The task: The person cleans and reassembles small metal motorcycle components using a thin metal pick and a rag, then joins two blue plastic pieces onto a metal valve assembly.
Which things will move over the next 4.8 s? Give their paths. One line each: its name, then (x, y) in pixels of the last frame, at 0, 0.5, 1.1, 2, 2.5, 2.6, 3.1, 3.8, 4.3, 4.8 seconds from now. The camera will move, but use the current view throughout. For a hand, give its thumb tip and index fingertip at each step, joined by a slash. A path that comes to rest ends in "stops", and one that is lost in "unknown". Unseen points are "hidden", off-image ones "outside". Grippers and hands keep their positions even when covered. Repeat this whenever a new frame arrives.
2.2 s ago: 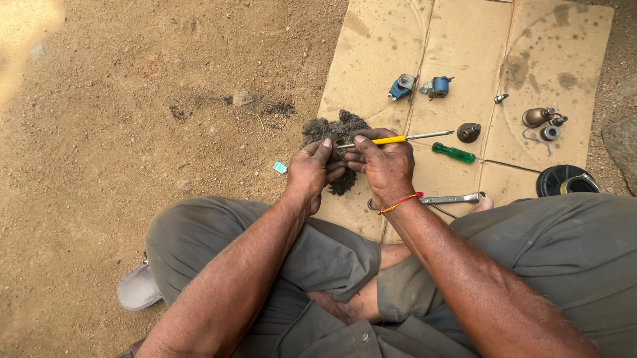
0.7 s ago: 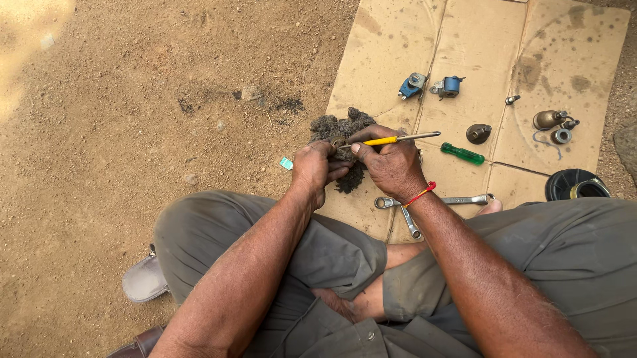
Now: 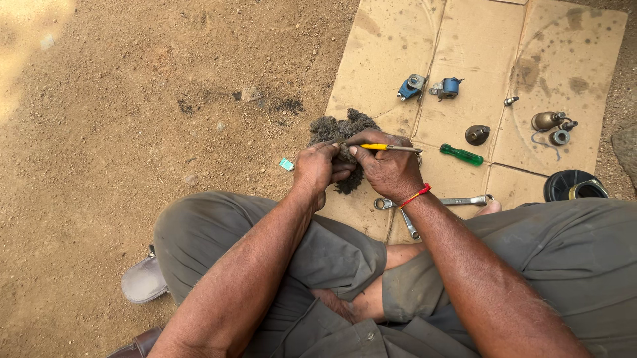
yellow-handled screwdriver: (378, 147) (384, 143) (389, 141) (376, 160) (387, 150) (396, 142) (380, 159) (388, 145) (397, 148) (453, 119)
brass valve body with tube stem: (342, 152) (345, 150) (342, 151) (337, 157) (347, 150) (348, 149) (340, 151) (347, 150) (347, 152) (323, 139)
left hand: (333, 148)/(342, 146) (344, 145)/(341, 140) (333, 146)/(337, 139) (328, 143)/(334, 148) (338, 140)/(343, 141) (342, 141)/(347, 142) (334, 140)/(340, 142) (341, 142)/(344, 146) (339, 141)/(339, 139) (312, 135)/(314, 132)
right hand: (353, 149)/(350, 143) (357, 147)/(357, 143) (356, 143)/(354, 140) (346, 162)/(344, 157) (361, 149)/(363, 146) (366, 140)/(366, 138) (350, 155)/(348, 151) (361, 145)/(361, 141) (366, 142)/(365, 144) (418, 106)/(416, 104)

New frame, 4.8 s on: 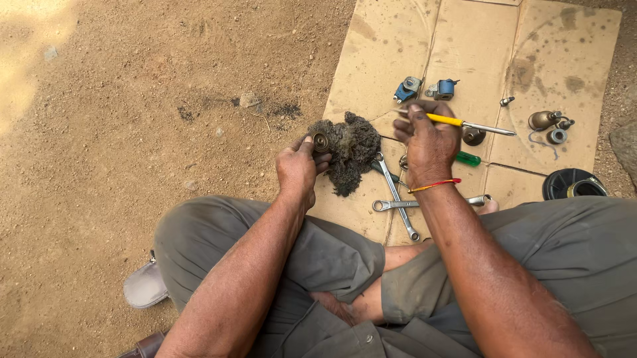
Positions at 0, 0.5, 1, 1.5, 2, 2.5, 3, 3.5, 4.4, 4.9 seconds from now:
yellow-handled screwdriver: (446, 120) (390, 128) (371, 135) stops
brass valve body with tube stem: (320, 142) (344, 150) (348, 141) (344, 132) (343, 136) (342, 140) (348, 138) (345, 149) (339, 158) (344, 148)
left hand: (309, 139)/(311, 135) (330, 136)/(340, 149) (327, 140)/(345, 137) (333, 141)/(342, 149) (336, 148)/(339, 155) (336, 151)/(329, 154) (337, 148)/(332, 148) (331, 139)/(345, 158) (332, 141)/(344, 152) (335, 141)/(337, 134)
right hand: (412, 107)/(410, 106) (369, 141)/(368, 144) (364, 136)/(354, 137) (355, 145)/(350, 146) (354, 149)/(353, 149) (354, 153)/(355, 150) (350, 154)/(354, 153) (342, 156)/(345, 143) (334, 164)/(343, 157) (345, 155)/(351, 147)

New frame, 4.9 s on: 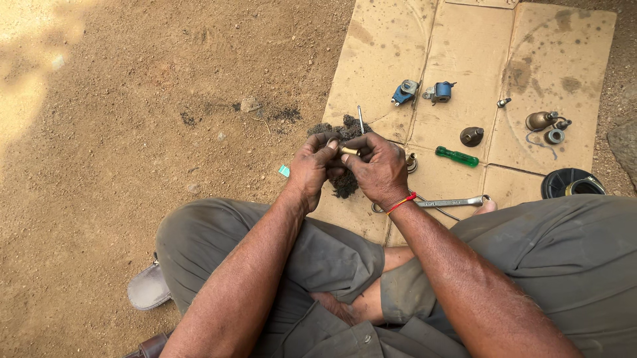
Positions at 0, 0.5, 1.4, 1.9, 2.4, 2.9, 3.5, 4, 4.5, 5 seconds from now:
yellow-handled screwdriver: (362, 129) (362, 129) (362, 129) (371, 148) (381, 89) (294, 60) (312, 136) (354, 137) (335, 128) (354, 136)
brass valve body with tube stem: (343, 150) (341, 155) (331, 152) (337, 154) (341, 155) (341, 152) (338, 155) (338, 158) (336, 159) (338, 151)
left hand: (335, 143)/(337, 137) (330, 140)/(338, 155) (319, 145)/(330, 140) (331, 154)/(343, 139) (359, 160)/(352, 157) (360, 152)/(346, 156) (350, 160)/(341, 157) (348, 162)/(339, 158) (344, 161)/(337, 154) (345, 157)/(335, 158)
right hand: (344, 157)/(350, 149) (345, 161)/(349, 153) (375, 138)/(381, 141) (377, 166)/(384, 163) (411, 101)/(412, 96) (371, 130)/(382, 122) (358, 151)/(367, 149) (350, 159)/(351, 153) (345, 158)/(348, 152) (374, 136)/(374, 138)

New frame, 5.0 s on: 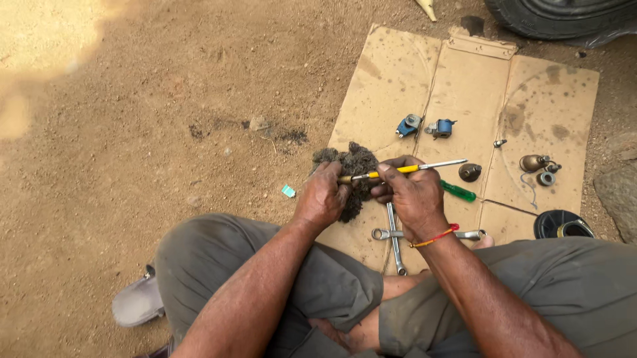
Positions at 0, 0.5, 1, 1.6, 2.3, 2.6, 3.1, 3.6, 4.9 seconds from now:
yellow-handled screwdriver: (402, 170) (395, 175) (386, 176) (383, 184) (367, 198) (390, 173) (414, 156) (440, 113) (409, 147)
brass valve body with tube stem: (343, 179) (345, 183) (345, 180) (340, 182) (341, 183) (347, 184) (352, 168) (343, 161) (350, 150)
left hand: (350, 186)/(340, 186) (352, 190)/(340, 187) (349, 186)/(341, 182) (346, 184)/(340, 180) (347, 188)/(343, 182) (353, 185)/(343, 183) (361, 172)/(349, 173) (349, 169)/(355, 162) (356, 159)/(357, 153)
right hand: (382, 167)/(381, 170) (371, 174)/(369, 176) (365, 176)/(371, 177) (363, 181)/(362, 179) (349, 195)/(347, 186) (368, 171)/(369, 176) (393, 154)/(386, 156) (425, 119)/(415, 120) (391, 148)/(384, 141)

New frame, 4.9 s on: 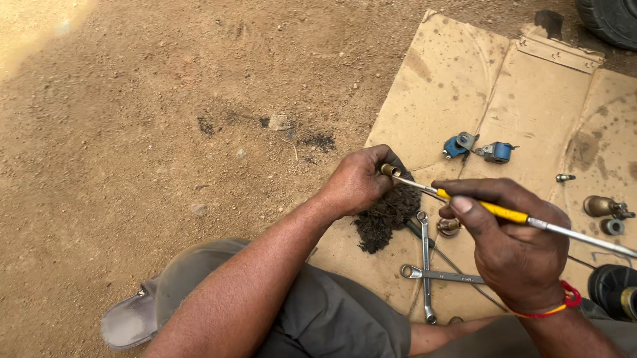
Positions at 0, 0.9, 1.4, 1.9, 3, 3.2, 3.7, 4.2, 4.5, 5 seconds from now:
yellow-handled screwdriver: (493, 210) (469, 202) (499, 181) (468, 184) (431, 246) stops
brass valve body with tube stem: (389, 170) (396, 173) (404, 165) (383, 145) (392, 159) (390, 158) (393, 160) (403, 157) (412, 166) (413, 165)
blue solenoid coil with metal bracket: (459, 145) (459, 145) (459, 145) (459, 145) (459, 145) (458, 145) (455, 148) (475, 180) (456, 184) (446, 177)
left hand: (395, 182)/(396, 174) (394, 186)/(406, 163) (397, 178)/(405, 139) (380, 149)/(377, 131) (383, 147)/(385, 158) (382, 145)/(384, 158) (385, 145)/(387, 161) (393, 141)/(397, 143) (405, 160)/(405, 145) (406, 163)/(404, 145)
right hand: (459, 199)/(450, 187) (433, 193)/(430, 178) (484, 172)/(470, 169) (449, 190)/(461, 204) (462, 168)/(477, 164) (451, 173)/(472, 131) (443, 157)/(461, 151) (498, 176)/(473, 163) (468, 188)/(450, 170) (456, 181)/(444, 165)

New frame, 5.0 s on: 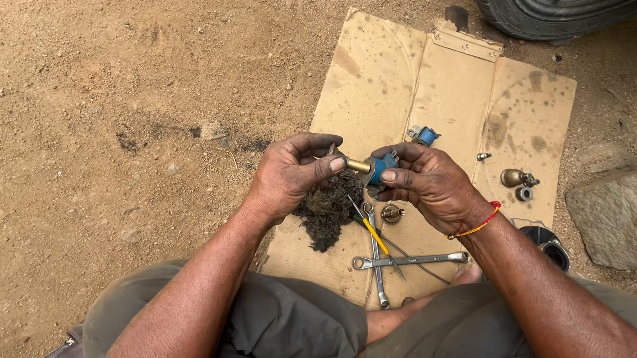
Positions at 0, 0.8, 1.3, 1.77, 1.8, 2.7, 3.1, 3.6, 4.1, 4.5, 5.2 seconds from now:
brass valve body with tube stem: (347, 162) (341, 159) (345, 165) (347, 167) (345, 166) (334, 173) (325, 169) (321, 178) (323, 193) (342, 165) (333, 176)
blue solenoid coil with metal bracket: (379, 170) (376, 166) (381, 172) (383, 162) (380, 163) (356, 169) (344, 164) (341, 184) (345, 202) (362, 170) (353, 180)
left hand: (340, 162)/(338, 143) (338, 169)/(333, 139) (344, 183)/(344, 147) (333, 154)/(337, 165) (331, 151)/(338, 166) (327, 151)/(347, 169) (316, 145)/(333, 161) (322, 152)/(338, 168) (328, 170)/(335, 188) (341, 174)/(344, 151) (331, 155)/(332, 189)
right hand: (388, 174)/(377, 159) (376, 177)/(372, 152) (382, 172)/(372, 158) (371, 180)/(371, 149) (369, 181)/(370, 149) (356, 189)/(363, 153) (346, 204)/(357, 139) (349, 208)/(348, 152) (343, 219)/(346, 181) (361, 185)/(362, 165) (356, 198)/(358, 162)

